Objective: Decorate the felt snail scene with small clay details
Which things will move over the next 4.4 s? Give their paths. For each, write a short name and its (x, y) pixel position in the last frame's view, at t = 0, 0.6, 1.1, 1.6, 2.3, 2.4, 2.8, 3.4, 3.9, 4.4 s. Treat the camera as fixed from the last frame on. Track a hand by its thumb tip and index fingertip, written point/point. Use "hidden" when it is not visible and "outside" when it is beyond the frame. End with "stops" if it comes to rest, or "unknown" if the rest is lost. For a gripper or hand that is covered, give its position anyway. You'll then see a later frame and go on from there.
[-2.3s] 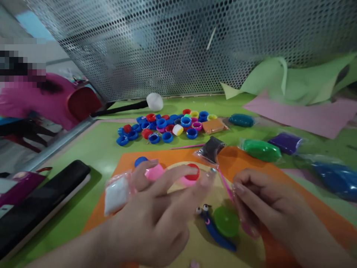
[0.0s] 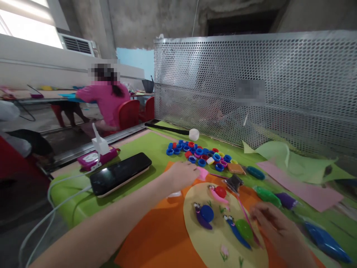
bag of pink clay: (201, 174) (247, 207) (245, 212) (242, 218) (245, 221) (245, 222) (246, 215) (245, 219) (245, 224) (246, 210)
left hand: (198, 181)/(198, 176) (225, 204)/(225, 198) (228, 208)/(232, 209) (224, 215)/(228, 219) (231, 220)/(228, 224) (233, 222)/(231, 224) (226, 207)/(230, 210) (232, 213)/(235, 215) (232, 219)/(231, 220) (209, 166)/(215, 165)
right hand: (253, 208)/(253, 216) (247, 226)/(250, 237) (247, 231)/(250, 243) (240, 234)/(245, 246) (240, 238)/(248, 252) unknown

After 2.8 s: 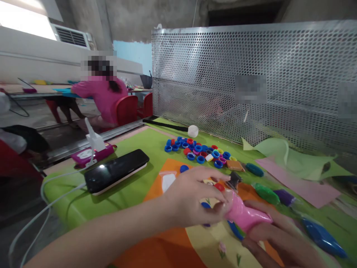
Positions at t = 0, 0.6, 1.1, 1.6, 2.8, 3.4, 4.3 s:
bag of pink clay: (244, 213) (244, 217) (244, 222) (244, 207) (198, 180) stops
small pink clay piece: hidden hidden hidden (209, 161) (208, 173) (222, 187) (223, 189)
left hand: (224, 205)/(228, 208) (231, 212)/(234, 214) (231, 217)/(229, 219) (207, 163)/(214, 162) (206, 170)/(216, 159) (227, 195)/(227, 179) (219, 188)/(229, 186)
right hand: (241, 234)/(246, 243) (244, 238)/(252, 252) unknown

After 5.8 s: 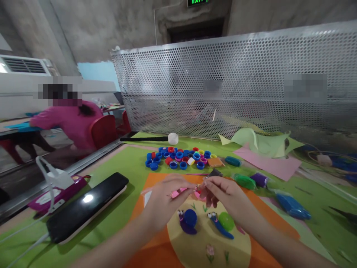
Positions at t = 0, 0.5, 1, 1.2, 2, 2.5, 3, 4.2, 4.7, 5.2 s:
small pink clay piece: (196, 187) hidden hidden hidden hidden (212, 194) (215, 198) hidden hidden (216, 197)
left hand: (192, 189)/(196, 190) (192, 190)/(193, 192) (194, 194)/(193, 195) (194, 195)/(194, 196) (210, 195)/(214, 197) (211, 201)/(220, 188) (210, 201)/(221, 183) unknown
right hand: (205, 181)/(203, 193) (231, 193)/(230, 199) (230, 191)/(230, 197) (230, 190)/(225, 194) (227, 192)/(227, 200) (228, 193)/(228, 201) (229, 192)/(229, 197) stops

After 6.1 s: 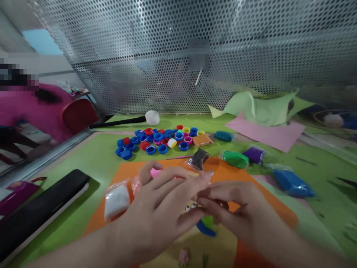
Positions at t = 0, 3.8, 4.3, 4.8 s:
right hand: (199, 194)/(203, 217) (217, 179)/(211, 182) (220, 180)/(214, 184) (216, 178)/(208, 179)

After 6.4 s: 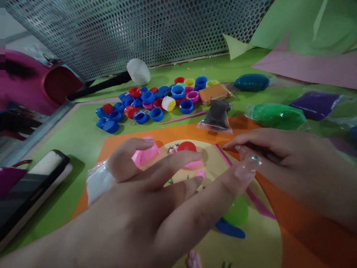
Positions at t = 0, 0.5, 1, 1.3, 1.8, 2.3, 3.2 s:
small pink clay piece: (200, 174) (201, 174) (201, 173) (201, 173) hidden hidden (189, 185)
right hand: (245, 147)/(230, 152) (242, 148)/(228, 152) (244, 147)/(228, 149) (243, 149)/(229, 149) (243, 149)/(230, 153) (254, 185)/(208, 156) (241, 158)/(245, 158)

